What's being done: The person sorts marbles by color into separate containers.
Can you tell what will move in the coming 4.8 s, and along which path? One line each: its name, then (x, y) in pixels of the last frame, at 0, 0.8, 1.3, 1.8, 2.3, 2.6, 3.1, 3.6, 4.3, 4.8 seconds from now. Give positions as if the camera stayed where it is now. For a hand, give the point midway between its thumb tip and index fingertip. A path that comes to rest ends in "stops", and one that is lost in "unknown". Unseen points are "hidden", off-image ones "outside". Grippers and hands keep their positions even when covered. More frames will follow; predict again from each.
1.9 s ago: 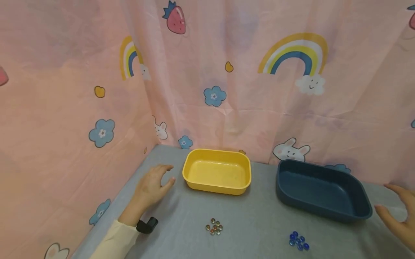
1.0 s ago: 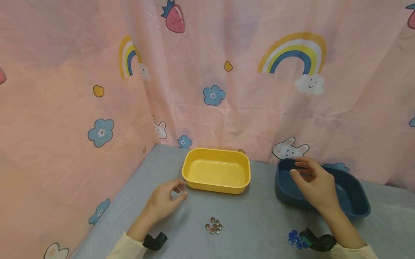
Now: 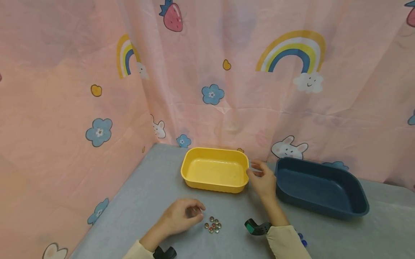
amber glass marble: (206, 225) (206, 225) (206, 225) (206, 224) (208, 224) (207, 223) (206, 205) (210, 187) (211, 169) (209, 168)
left hand: (210, 213) (211, 221) (211, 223) (212, 224) (212, 225) (212, 223) (212, 205) (218, 188) (218, 169) (217, 168)

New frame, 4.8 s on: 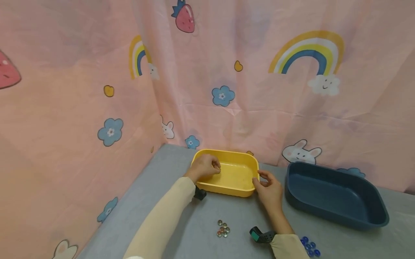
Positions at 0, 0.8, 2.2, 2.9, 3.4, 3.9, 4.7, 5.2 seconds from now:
amber glass marble: (219, 170) (219, 171) (239, 171) stops
left hand: (225, 170) (226, 172) (227, 172) (225, 175) (228, 184) (228, 200) (228, 220) (227, 220)

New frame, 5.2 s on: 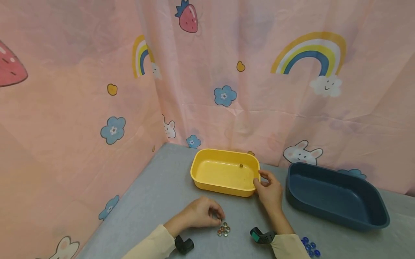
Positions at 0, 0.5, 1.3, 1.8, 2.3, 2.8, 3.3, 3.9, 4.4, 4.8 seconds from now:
amber glass marble: (221, 221) (222, 219) (225, 196) (228, 183) (229, 174) (226, 172) (224, 172) (224, 174) (245, 168) (245, 168)
left hand: (228, 220) (228, 218) (231, 196) (234, 184) (234, 175) (233, 173) (230, 172) (230, 175) (232, 173) (233, 171)

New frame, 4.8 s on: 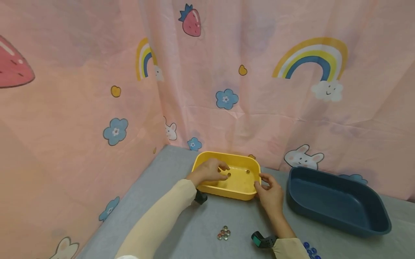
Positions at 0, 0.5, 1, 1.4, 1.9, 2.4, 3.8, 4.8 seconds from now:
amber glass marble: (225, 228) (225, 228) (225, 228) (225, 228) (225, 228) (225, 228) (227, 227) (230, 216)
left hand: (234, 174) (234, 171) (235, 176) (233, 186) (232, 200) (231, 216) (232, 227) (237, 215)

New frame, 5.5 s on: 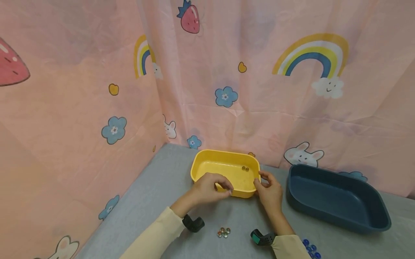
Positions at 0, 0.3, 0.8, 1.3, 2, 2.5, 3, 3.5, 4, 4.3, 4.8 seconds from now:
amber glass marble: (231, 191) (232, 184) (231, 174) (229, 173) (229, 174) (229, 175) (227, 176) (241, 172) stops
left hand: (238, 192) (238, 184) (239, 175) (236, 173) (234, 174) (233, 175) (233, 177) (234, 174) (235, 171) (236, 172) (240, 179)

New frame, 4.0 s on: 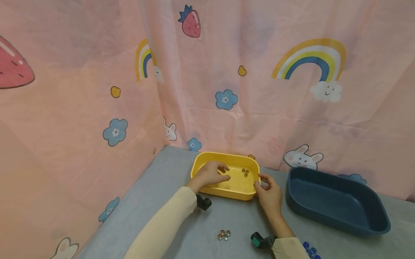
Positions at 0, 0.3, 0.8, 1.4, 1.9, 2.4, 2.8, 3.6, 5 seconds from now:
amber glass marble: (228, 232) (228, 232) (228, 232) (228, 232) (228, 232) hidden hidden (230, 232) (233, 213)
left hand: (235, 174) (236, 174) (240, 181) (239, 202) (240, 218) (238, 228) (236, 231) (235, 232) (238, 212)

